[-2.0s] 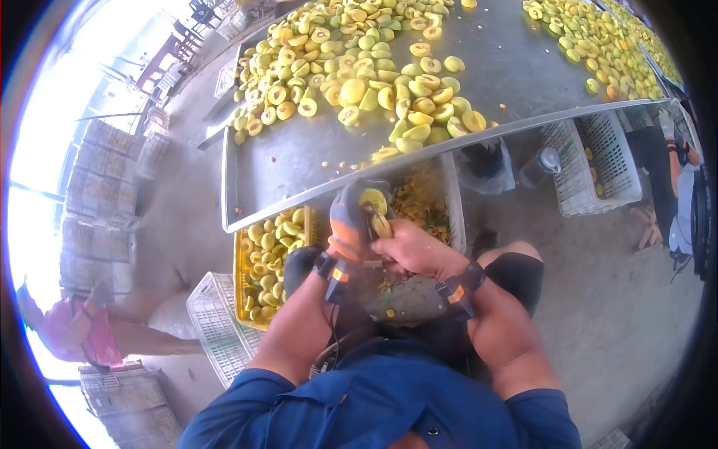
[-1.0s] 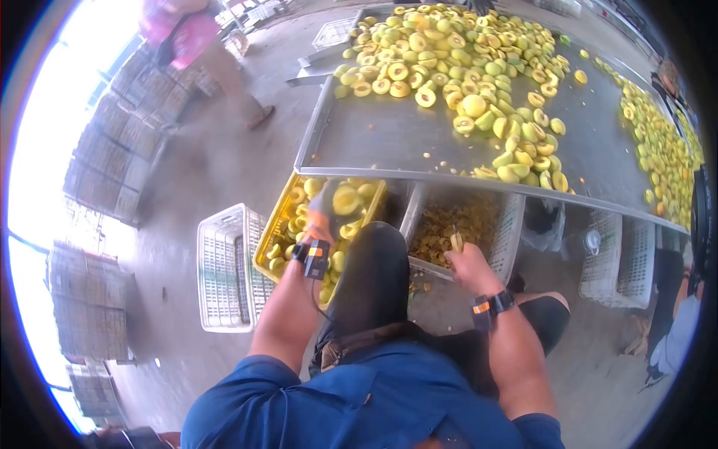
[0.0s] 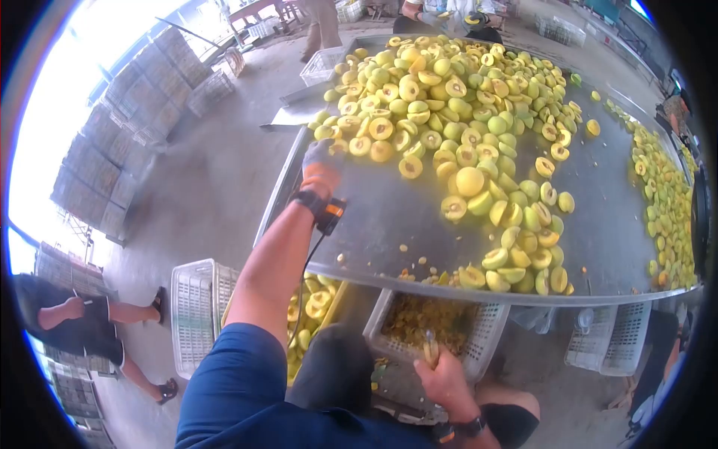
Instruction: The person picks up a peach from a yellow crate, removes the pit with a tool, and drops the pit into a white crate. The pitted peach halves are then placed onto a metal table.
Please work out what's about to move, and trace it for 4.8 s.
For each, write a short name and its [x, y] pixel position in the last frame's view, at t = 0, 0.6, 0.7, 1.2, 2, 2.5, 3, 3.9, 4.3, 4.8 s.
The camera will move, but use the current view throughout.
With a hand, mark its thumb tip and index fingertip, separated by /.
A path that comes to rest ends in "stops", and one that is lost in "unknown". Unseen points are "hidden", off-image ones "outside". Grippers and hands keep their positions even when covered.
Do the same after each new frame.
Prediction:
wooden-handled pitting tool: [431, 350] [429, 351] [429, 351] [461, 344] [439, 351] [434, 351] [437, 352] [427, 352] [419, 356] [418, 354]
yellow-green peach half: hidden [404, 197] [411, 212] [454, 293] [434, 330] [431, 324] [437, 317] [294, 309] hidden hidden
left hand: [340, 152]/[332, 140] [409, 201]/[402, 186] [417, 215]/[410, 201] [450, 305]/[459, 268] [435, 336]/[446, 314] [433, 293]/[440, 291] [436, 295]/[439, 284] [282, 298]/[290, 289] [261, 342]/[261, 339] [347, 253]/[345, 233]
right hand: [417, 361]/[426, 358] [417, 361]/[426, 356] [418, 365]/[428, 357] [449, 359]/[458, 354] [432, 365]/[435, 364] [424, 364]/[423, 355] [423, 366]/[427, 364] [415, 366]/[426, 364] [413, 369]/[422, 363] [410, 364]/[421, 358]

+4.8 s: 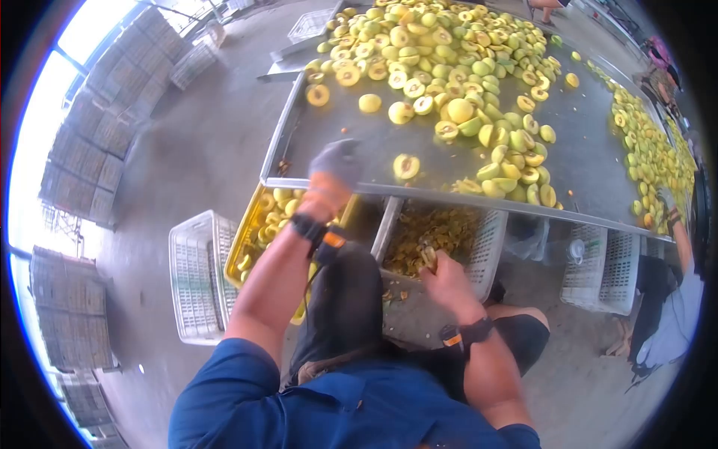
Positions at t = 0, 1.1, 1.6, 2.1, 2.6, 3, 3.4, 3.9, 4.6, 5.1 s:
wooden-handled pitting tool: [430, 258] [458, 248] [450, 268] [441, 269] [432, 263] [444, 253] [469, 235] [478, 250] [460, 247] [471, 247]
yellow-green peach half: [406, 167] [452, 225] [436, 227] [299, 239] hidden hidden hidden hidden hidden hidden
yellow peach half: [401, 112] [401, 112] [401, 112] [401, 112] [401, 112] [402, 106] [424, 157] [453, 214] [440, 222] [450, 220]
left hand: [357, 162]/[354, 144] [451, 218]/[457, 215] [444, 228]/[445, 208] [307, 248]/[298, 228] [263, 252]/[258, 248] [407, 110]/[400, 94] [433, 159]/[436, 154] [465, 227]/[467, 204] [448, 229]/[452, 218] [458, 233]/[463, 219]
right hand: [424, 268]/[433, 264] [452, 266]/[449, 257] [436, 289]/[438, 297] [430, 283]/[434, 287] [424, 276]/[431, 275] [437, 267]/[443, 267] [458, 251]/[455, 250] [464, 267]/[458, 265] [450, 265]/[444, 261] [461, 260]/[460, 251]

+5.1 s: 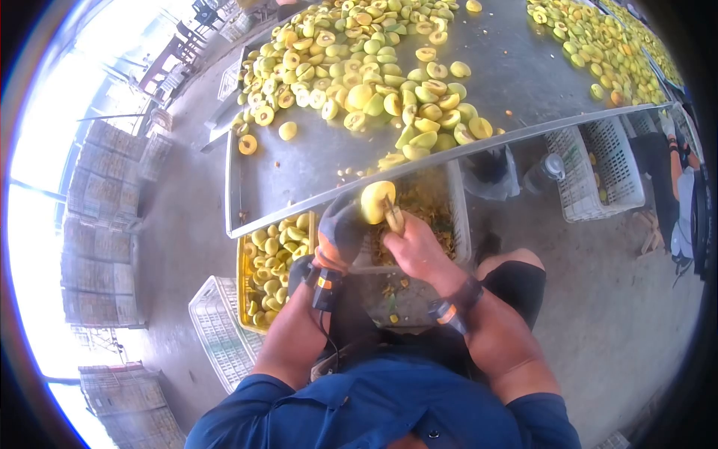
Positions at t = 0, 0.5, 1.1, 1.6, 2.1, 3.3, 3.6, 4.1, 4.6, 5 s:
wooden-handled pitting tool: [394, 217] [387, 226] [386, 232] [377, 248] [386, 244] [370, 244] [364, 237] [385, 190] [400, 202] [376, 228]
yellow peach half: [377, 200] [368, 206] [377, 212] [382, 223] [303, 220] hidden hidden hidden hidden hidden
orange-yellow peach half: [248, 145] [248, 145] [248, 145] [248, 145] [248, 145] [246, 145] [271, 148] [369, 194] [379, 205] [382, 211]
left hand: [371, 210]/[374, 195] [369, 205]/[373, 190] [365, 200]/[377, 190] [381, 217]/[387, 204] [297, 221]/[290, 202] [234, 151]/[228, 146] [268, 145]/[260, 140] [358, 200]/[359, 171] [370, 208]/[374, 188] [372, 209]/[373, 196]
right hand: [387, 233]/[386, 225] [386, 242]/[386, 235] [384, 244]/[381, 238] [369, 266]/[373, 273] [381, 262]/[389, 264] [362, 255]/[373, 246] [358, 245]/[369, 241] [369, 197]/[372, 192] [385, 212]/[388, 203] [374, 231]/[379, 223]

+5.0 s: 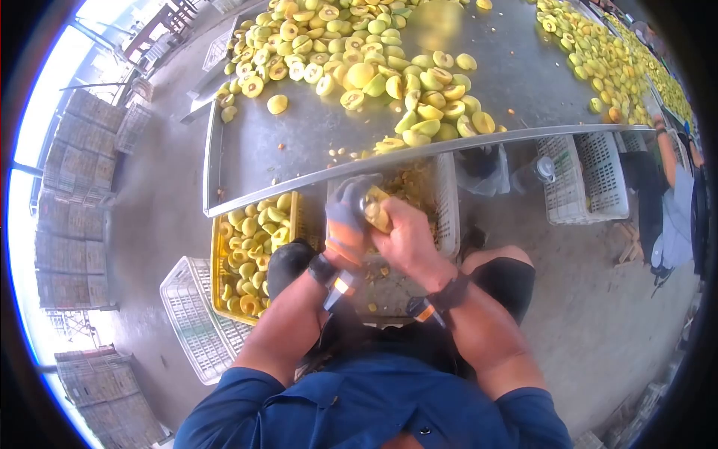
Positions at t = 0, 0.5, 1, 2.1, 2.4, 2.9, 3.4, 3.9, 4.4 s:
wooden-handled pitting tool: [377, 216] [384, 207] [381, 211] [380, 209] [381, 218] [380, 232] [380, 249] [370, 239] [404, 222]
orange-yellow peach half: [376, 198] [377, 195] [376, 200] [372, 202] [376, 207] [378, 213] [387, 227] [336, 210] [221, 290]
left hand: [371, 195]/[372, 181] [364, 183]/[371, 174] [363, 184]/[368, 179] [362, 186]/[368, 183] [366, 187]/[369, 186] [372, 194]/[375, 188] [386, 209]/[389, 202] [317, 186]/[329, 184] [211, 277]/[216, 273]
right hand: [375, 219]/[380, 211] [385, 226]/[392, 216] [383, 226]/[389, 219] [386, 229]/[392, 221] [381, 236]/[377, 229] [371, 253]/[371, 259] [372, 273]/[380, 276] [366, 262]/[373, 263] [398, 239]/[408, 235]

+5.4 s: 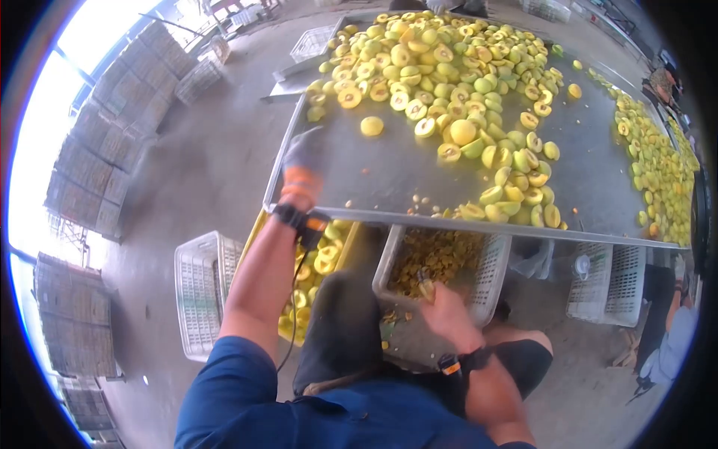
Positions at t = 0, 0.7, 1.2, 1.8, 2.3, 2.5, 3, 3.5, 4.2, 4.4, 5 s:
wooden-handled pitting tool: [426, 286] [473, 269] [477, 286] [458, 286] [452, 302] [442, 300] [445, 297] [438, 296] [481, 268] [479, 265] [459, 287]
yellow peach half: [371, 126] [461, 214] [479, 267] [460, 264] [455, 270] [430, 251] [269, 261] hidden hidden hidden hidden
yellow-green peach half: [425, 127] [425, 127] [425, 127] [425, 127] [425, 127] [425, 127] [425, 127] [425, 127] [445, 181] [460, 244] [446, 261]
left hand: [322, 145]/[315, 132] [457, 203]/[467, 191] [479, 272]/[484, 246] [462, 260]/[471, 243] [455, 262]/[469, 254] [436, 252]/[443, 235] [267, 253]/[267, 244] [281, 194]/[278, 183] [445, 183]/[449, 169] [461, 237]/[470, 221] [458, 259]/[465, 245]
right hand: [423, 300]/[432, 295] [461, 285]/[458, 279] [467, 303]/[460, 295] [448, 301]/[447, 302] [437, 320]/[436, 325] [432, 318]/[428, 322] [436, 311]/[439, 312] [432, 308]/[439, 304] [470, 278]/[471, 275] [469, 278]/[472, 272] [453, 302]/[453, 289]

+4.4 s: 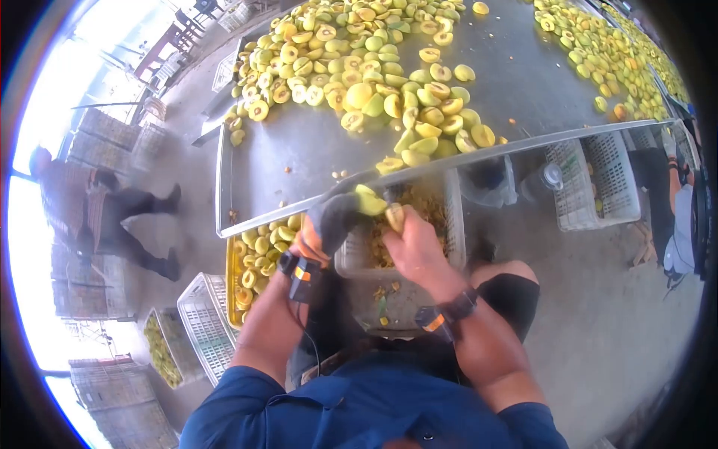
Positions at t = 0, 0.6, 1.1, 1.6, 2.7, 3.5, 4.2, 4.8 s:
wooden-handled pitting tool: [395, 214] [384, 243] [384, 241] [374, 248] [378, 252] [370, 243] [389, 218] [415, 212]
yellow-green peach half: [370, 201] [366, 223] [368, 219] [364, 229] [265, 241] hidden hidden hidden
yellow peach half: [352, 120] [352, 120] [352, 120] [352, 120] [352, 120] [352, 120] [363, 187] [383, 212]
left hand: [356, 195]/[369, 176] [371, 216]/[373, 200] [373, 212]/[371, 197] [360, 217]/[360, 199] [253, 226]/[258, 219] [329, 129]/[320, 116] [362, 192]/[364, 170] [386, 221]/[378, 202]
right hand: [386, 231]/[392, 224] [381, 260]/[381, 246] [377, 259]/[376, 253] [370, 266]/[368, 263] [374, 268]/[379, 275] [363, 257]/[375, 253] [384, 233]/[388, 225] [400, 224]/[400, 226]

